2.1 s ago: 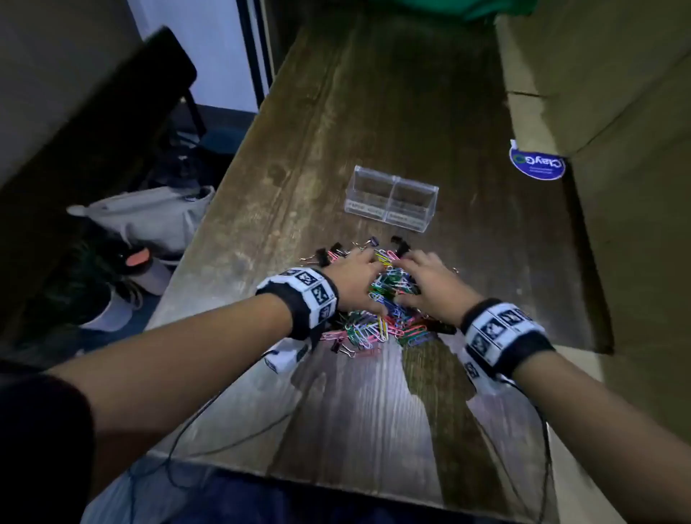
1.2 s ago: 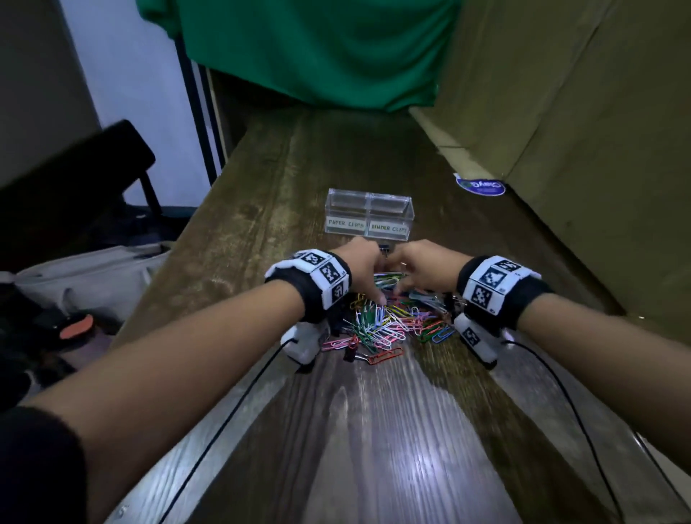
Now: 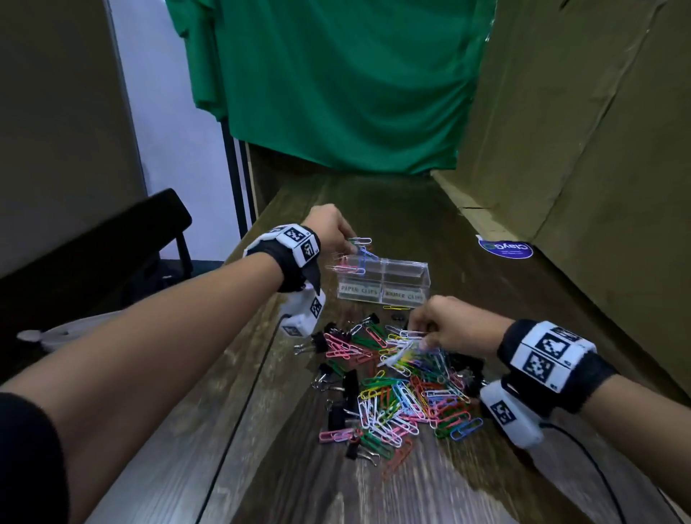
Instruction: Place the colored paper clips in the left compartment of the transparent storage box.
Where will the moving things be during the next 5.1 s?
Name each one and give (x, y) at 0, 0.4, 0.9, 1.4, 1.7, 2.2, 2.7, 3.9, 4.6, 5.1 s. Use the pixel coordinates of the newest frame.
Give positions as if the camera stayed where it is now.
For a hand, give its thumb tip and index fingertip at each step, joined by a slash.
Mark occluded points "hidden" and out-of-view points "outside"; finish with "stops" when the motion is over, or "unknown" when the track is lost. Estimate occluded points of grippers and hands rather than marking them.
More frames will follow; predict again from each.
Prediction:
pile of colored paper clips: (402, 391) (402, 391) (402, 391) (417, 395) (419, 397) (417, 394) (413, 394) (404, 395) (421, 389) (398, 385)
bunch of pink, blue and white paper clips: (354, 257) (362, 263) (355, 287) (355, 287) (355, 287) hidden hidden hidden hidden hidden
bunch of white, yellow and green paper clips: (408, 340) (423, 314) (397, 263) (366, 220) (346, 242) (360, 285) (360, 285) hidden hidden hidden
yellow paper clip: (396, 308) (396, 308) (396, 308) (396, 308) (396, 308) (396, 308) (392, 306) (421, 254) hidden hidden
left hand: (357, 250)/(355, 239) (360, 260)/(361, 251) (346, 270)/(355, 268) (392, 429)/(402, 361) (389, 427)/(393, 380) (389, 419)/(398, 367) (383, 398)/(393, 371) (364, 273)/(372, 262) (405, 433)/(411, 373) (384, 385)/(385, 364)
right hand: (416, 347)/(415, 341) (430, 319)/(423, 315) (400, 264)/(398, 261) (371, 221)/(368, 216) (352, 243)/(351, 238) (381, 254)/(368, 257) (399, 308)/(393, 307) (424, 254)/(420, 250) (400, 280)/(391, 283) (419, 408)/(406, 362)

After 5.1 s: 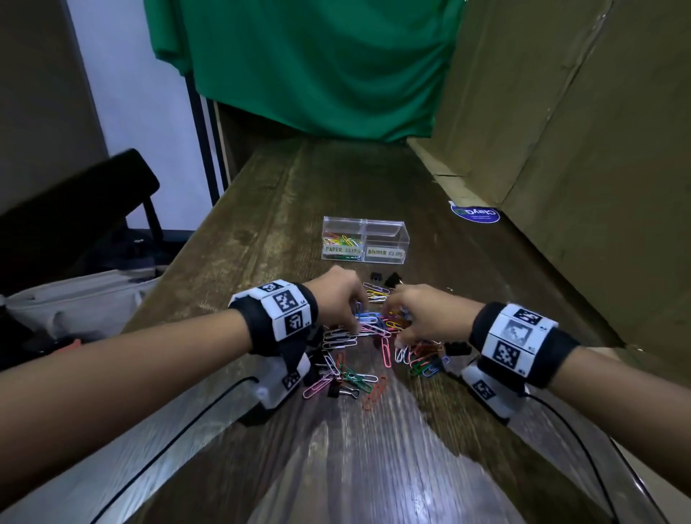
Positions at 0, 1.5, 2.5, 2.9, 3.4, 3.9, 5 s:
pile of colored paper clips: (375, 335) (374, 339) (386, 343) (392, 343) (383, 337) (383, 344) (390, 354)
bunch of pink and orange paper clips: (395, 321) (370, 211) hidden hidden hidden hidden hidden
left hand: (363, 331)/(364, 314) (321, 229)/(328, 225) (359, 353)/(352, 301) (367, 354)/(369, 321) (374, 368)/(364, 320) (371, 353)/(376, 328) (380, 341)/(392, 323)
right hand: (394, 350)/(383, 313) (371, 222)/(372, 216) (388, 293)/(383, 290) (403, 326)/(393, 308) (395, 358)/(392, 318) (406, 334)/(402, 327) (352, 238)/(346, 223)

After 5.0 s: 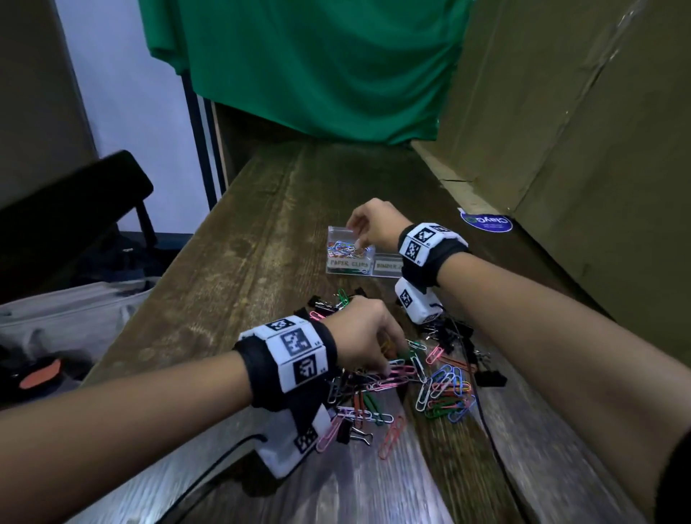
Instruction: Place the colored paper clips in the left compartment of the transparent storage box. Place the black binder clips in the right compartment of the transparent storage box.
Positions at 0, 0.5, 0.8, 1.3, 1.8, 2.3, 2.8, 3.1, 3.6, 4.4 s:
pile of colored paper clips: (405, 384) (386, 389) (386, 389) (389, 396) (369, 389) (395, 387) (401, 382) (405, 385) (377, 388) (377, 388)
bunch of pink and green paper clips: (391, 362) (371, 260) (364, 227) (361, 245) hidden hidden hidden hidden hidden hidden
bunch of red and green paper clips: hidden hidden hidden hidden (411, 375) (414, 331) (359, 227) (337, 236) hidden hidden
bunch of white and red paper clips: hidden hidden hidden hidden hidden hidden hidden hidden (379, 349) (354, 214)
left hand: (395, 372)/(407, 351) (368, 270)/(373, 249) (355, 234)/(362, 220) (352, 238)/(365, 234) (381, 320)/(379, 310) (387, 404)/(381, 373) (375, 401)/(375, 377) (371, 382)/(377, 377) (367, 346)/(375, 351) (355, 220)/(353, 213)
right hand: (360, 250)/(353, 234) (429, 352)/(407, 345) (450, 358)/(417, 358) (445, 398)/(422, 362) (419, 397)/(392, 372) (425, 345)/(423, 340) (366, 233)/(364, 227) (350, 244)/(343, 234) (355, 293)/(344, 299) (379, 358)/(376, 345)

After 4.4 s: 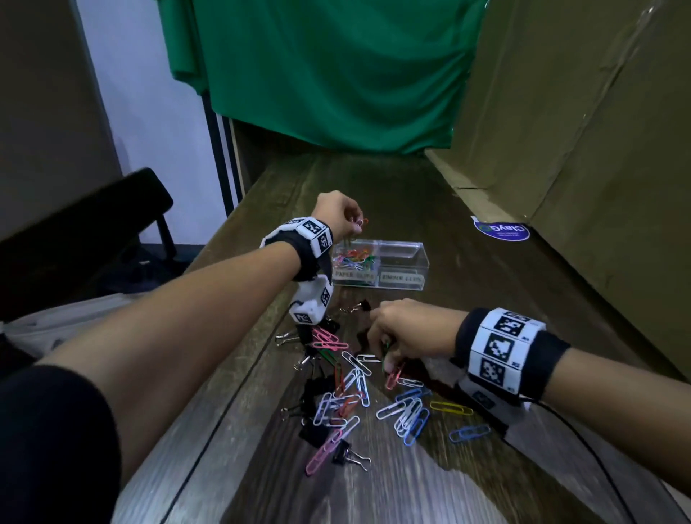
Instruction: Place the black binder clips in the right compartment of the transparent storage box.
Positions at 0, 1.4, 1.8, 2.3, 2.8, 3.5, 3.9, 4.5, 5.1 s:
pile of colored paper clips: (373, 402) (390, 414) (374, 400) (398, 408) (372, 426) (372, 426) (372, 426) (372, 426) (384, 444)
bunch of white and blue paper clips: hidden (409, 399) (418, 351) (350, 234) hidden hidden hidden hidden hidden
left hand: (359, 231)/(357, 224) (389, 420)/(385, 370) (384, 417)/(377, 361) (381, 416)/(389, 405) (385, 386)/(398, 379) (357, 240)/(370, 236) (354, 248)/(373, 238) (327, 315)/(335, 321) (350, 405)/(362, 395)
right hand: (380, 373)/(378, 360) (414, 410)/(413, 395) (434, 357)/(426, 355) (363, 241)/(357, 237) (362, 250)/(359, 241) (454, 413)/(439, 409) (428, 414)/(412, 418) (352, 351)/(332, 350) (424, 461)/(403, 399)

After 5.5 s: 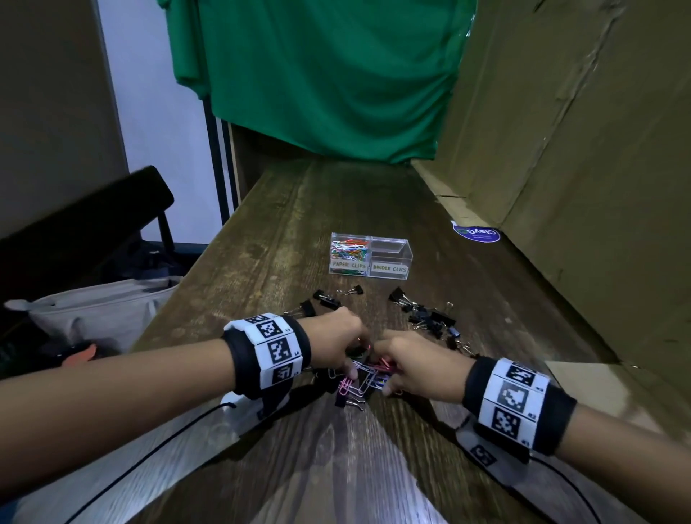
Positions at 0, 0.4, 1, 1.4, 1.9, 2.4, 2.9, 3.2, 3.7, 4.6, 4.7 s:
bunch of pink and blue paper clips: (383, 367) (394, 366) (351, 225) (342, 237) (349, 242) hidden hidden hidden hidden hidden hidden
bunch of pink and white paper clips: hidden hidden (347, 379) (355, 362) (371, 365) (371, 255) (354, 232) hidden hidden hidden hidden
left hand: (360, 382)/(360, 350) (362, 392)/(374, 357) (356, 369)/(367, 359) (355, 356)/(379, 347) (357, 356)/(371, 358) (369, 263)/(366, 256) (346, 234)/(352, 234) (344, 229)/(355, 225) (347, 299)/(361, 305) (374, 383)/(372, 359) (383, 386)/(375, 366)
right hand: (379, 393)/(370, 361) (405, 374)/(399, 373) (353, 233)/(349, 226) (347, 245)/(339, 236) (402, 270)/(389, 274) (401, 377)/(380, 369) (388, 349)/(360, 353) (370, 348)/(324, 356) (399, 358)/(389, 366) (405, 365)/(396, 359) (404, 366)/(397, 363)

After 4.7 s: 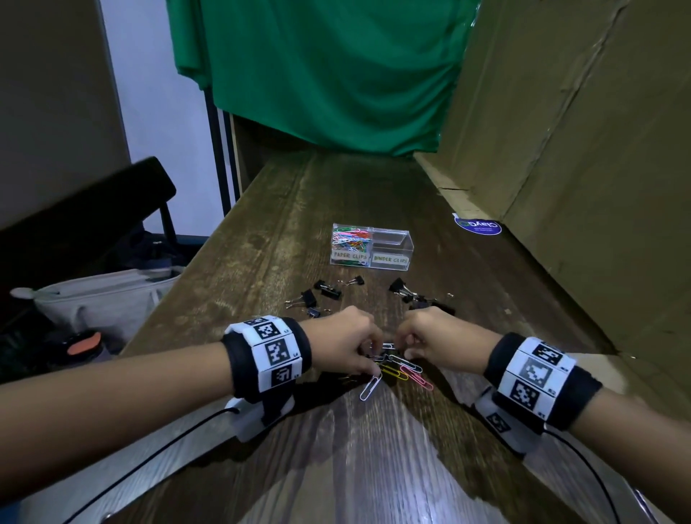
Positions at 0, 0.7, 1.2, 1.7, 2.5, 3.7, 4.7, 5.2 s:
bunch of white paper clips: hidden hidden (382, 374) (391, 382) (366, 219) hidden hidden hidden
bunch of yellow and red paper clips: (405, 375) (393, 376) (399, 387) (398, 408) (400, 400) (390, 278) hidden hidden
white paper clip: (370, 387) (370, 387) (370, 387) (370, 387) (370, 387) (370, 387) (381, 384) (350, 229)
left hand: (383, 373)/(375, 353) (350, 331)/(347, 326) (386, 403)/(375, 367) (377, 387)/(378, 377) (361, 226)/(361, 222) (322, 262)/(329, 257) (346, 330)/(355, 291) (342, 337)/(347, 313)
right hand: (403, 354)/(396, 352) (392, 354)/(358, 352) (408, 390)/(389, 356) (423, 380)/(414, 380) (398, 402)/(389, 365) (392, 274)/(391, 280) (375, 405)/(366, 375) (369, 237)/(356, 242)

